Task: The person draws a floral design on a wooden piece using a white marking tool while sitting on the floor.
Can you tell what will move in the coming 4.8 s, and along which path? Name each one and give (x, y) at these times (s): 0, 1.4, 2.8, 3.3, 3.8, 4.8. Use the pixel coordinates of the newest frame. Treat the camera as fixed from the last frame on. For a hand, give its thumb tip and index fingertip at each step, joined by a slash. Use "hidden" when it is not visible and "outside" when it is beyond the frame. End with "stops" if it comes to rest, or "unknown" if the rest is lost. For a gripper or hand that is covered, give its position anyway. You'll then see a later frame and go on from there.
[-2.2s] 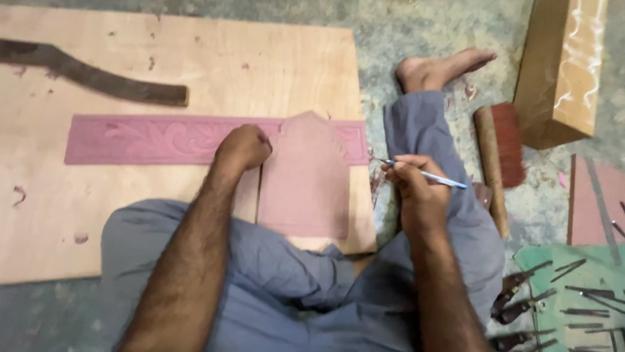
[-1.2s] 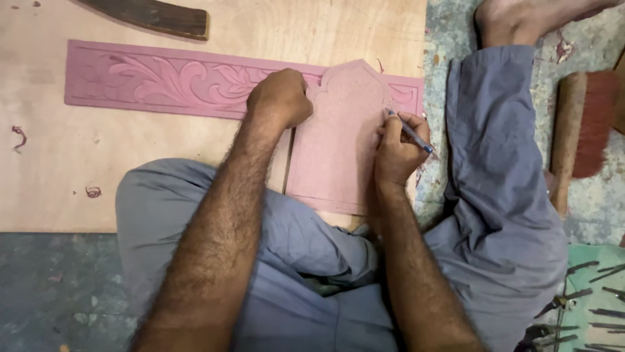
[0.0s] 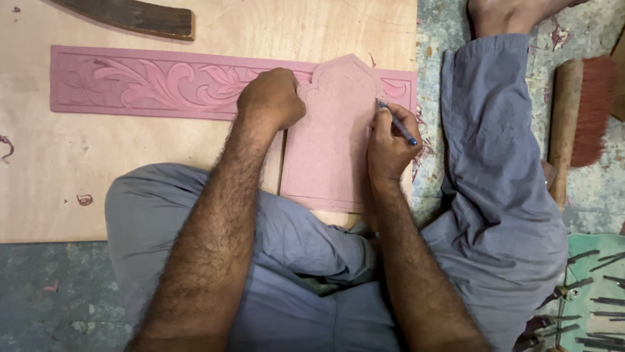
pink arch-shaped wooden panel: (334, 135) (352, 184) (393, 200) (573, 311) stops
blue ballpoint pen: (398, 124) (408, 128) (450, 160) (426, 147) (338, 161) (299, 127)
left hand: (290, 105)/(291, 97) (293, 101)/(293, 91) (299, 112)/(297, 87) (344, 135)/(353, 105) (395, 177)/(400, 157) (403, 160)/(405, 136)
right hand: (385, 110)/(385, 106) (395, 116)/(397, 111) (436, 148)/(434, 142) (414, 136)/(413, 130) (330, 156)/(330, 146) outside

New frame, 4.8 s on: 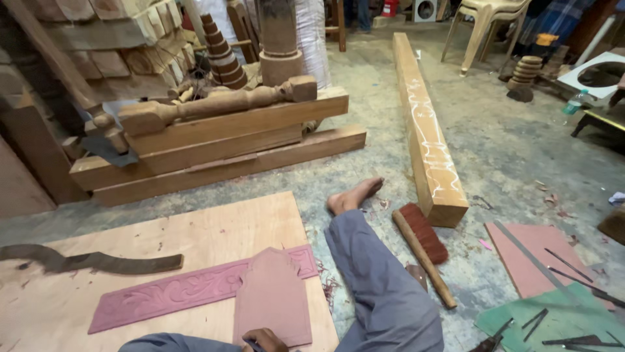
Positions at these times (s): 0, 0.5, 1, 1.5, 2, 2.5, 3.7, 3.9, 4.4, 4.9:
blue ballpoint pen: (253, 344) (266, 315) (352, 299) (329, 290) (322, 290) (326, 291) (311, 290) (313, 291) (320, 279) (320, 286)
left hand: (311, 333)/(308, 315) outside outside outside/(249, 317) (263, 343)/(238, 315) (192, 319)/(193, 316) (209, 333)/(205, 329) (211, 334)/(207, 330) (211, 324)/(202, 320) (207, 319)/(207, 311)
right hand: (377, 180)/(378, 184) (344, 197)/(342, 201) (353, 293)/(348, 289) (322, 284)/(317, 279) (315, 285)/(311, 281) (319, 286)/(314, 282) (308, 286)/(302, 280) (309, 286)/(302, 280) (315, 275)/(309, 269) (315, 282)/(309, 276)

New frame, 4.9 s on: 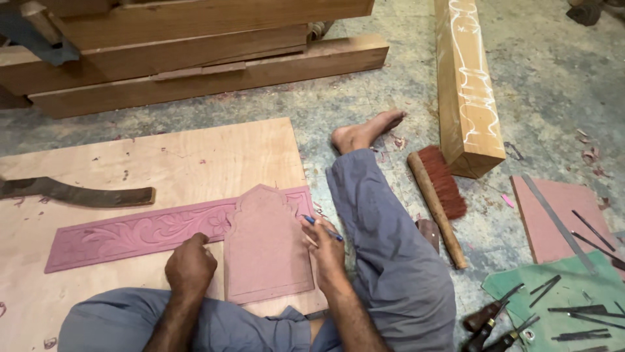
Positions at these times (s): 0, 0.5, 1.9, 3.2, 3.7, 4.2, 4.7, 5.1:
blue ballpoint pen: (322, 228) (317, 234) (338, 251) (271, 246) (270, 249) (267, 249) (267, 249) (277, 244)
left hand: (206, 249)/(205, 240) (214, 247)/(214, 247) (233, 272)/(219, 269) (251, 277)/(245, 263) stops
right hand: (318, 224)/(312, 217) (312, 229)/(306, 223) (328, 241)/(328, 243) (258, 242)/(260, 241) (258, 244)/(260, 243) (255, 245)/(256, 243) (254, 246)/(255, 245) (261, 243)/(262, 242)

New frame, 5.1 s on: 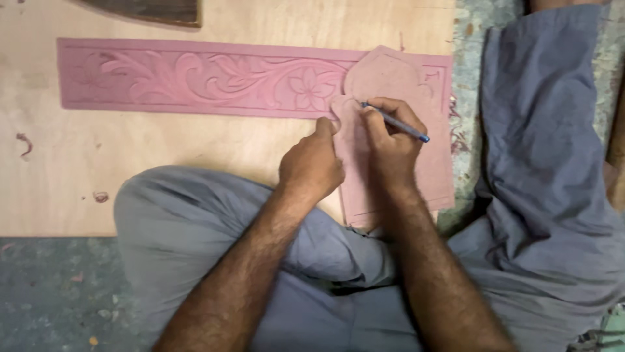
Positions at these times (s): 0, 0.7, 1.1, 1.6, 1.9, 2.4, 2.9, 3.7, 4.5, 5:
pink arch-shaped wooden panel: (402, 127) (407, 129) (401, 146) (457, 186) (457, 186) (457, 186) (425, 132) (428, 112) (402, 94) (441, 129)
blue ballpoint pen: (394, 121) (381, 122) (513, 139) outside (605, 196) (547, 190) (470, 177) (561, 201) (574, 247) (580, 267)
left hand: (335, 159)/(329, 128) (340, 162)/(330, 129) (354, 176)/(337, 142) (467, 274)/(481, 254) (453, 272)/(466, 257) (450, 259)/(461, 249) (346, 173)/(335, 149) (457, 135)/(420, 88) (358, 140)/(319, 85) (397, 176)/(376, 131)
right hand: (366, 111)/(365, 106) (355, 111)/(355, 105) (482, 101)/(480, 97) outside (578, 164)/(585, 158) (530, 164)/(525, 154) (446, 181)/(465, 144) (538, 177)/(563, 156) outside (560, 269)/(551, 278)

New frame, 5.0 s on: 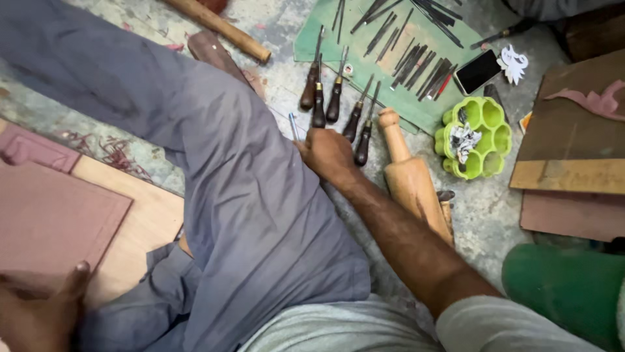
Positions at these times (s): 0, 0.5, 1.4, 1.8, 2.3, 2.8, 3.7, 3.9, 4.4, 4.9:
pink arch-shaped wooden panel: (49, 220) (36, 215) (1, 231) outside outside (3, 245) (29, 228) stops
blue ballpoint pen: (294, 128) (310, 144) hidden hidden hidden hidden hidden hidden hidden hidden
small white chalk stick: hidden hidden (203, 110) (16, 240) (35, 227) (76, 231) (75, 253) (86, 254) (108, 239) (101, 246)
left hand: (89, 269)/(24, 275) (111, 262)/(59, 268) outside outside outside outside outside outside outside outside
right hand: (293, 143)/(310, 148) (382, 116)/(383, 114) (207, 129)/(215, 129) (23, 244)/(30, 234) (41, 234)/(46, 225) (83, 235)/(91, 231) (76, 258)/(80, 248) (91, 257)/(83, 251) (115, 242)/(104, 236) (107, 249)/(96, 244)

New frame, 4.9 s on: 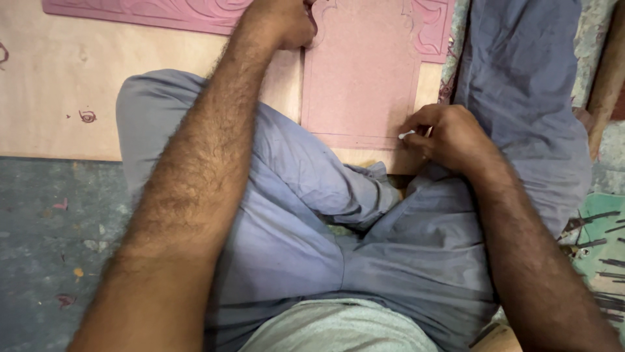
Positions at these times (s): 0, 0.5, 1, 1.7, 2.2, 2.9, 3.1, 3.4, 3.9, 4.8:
small white chalk stick: (406, 135) (377, 79) (363, 13) (363, 12) (364, 12) (379, 22) (398, 20) (408, 65) (392, 162) (370, 30)
right hand: (407, 141)/(403, 129) (379, 83)/(381, 79) (364, 16)/(367, 10) (366, 14)/(369, 9) (366, 14)/(368, 9) (381, 24)/(383, 18) (398, 25)/(401, 20) (407, 66)/(410, 69) (396, 163)/(398, 137) (374, 35)/(373, 34)

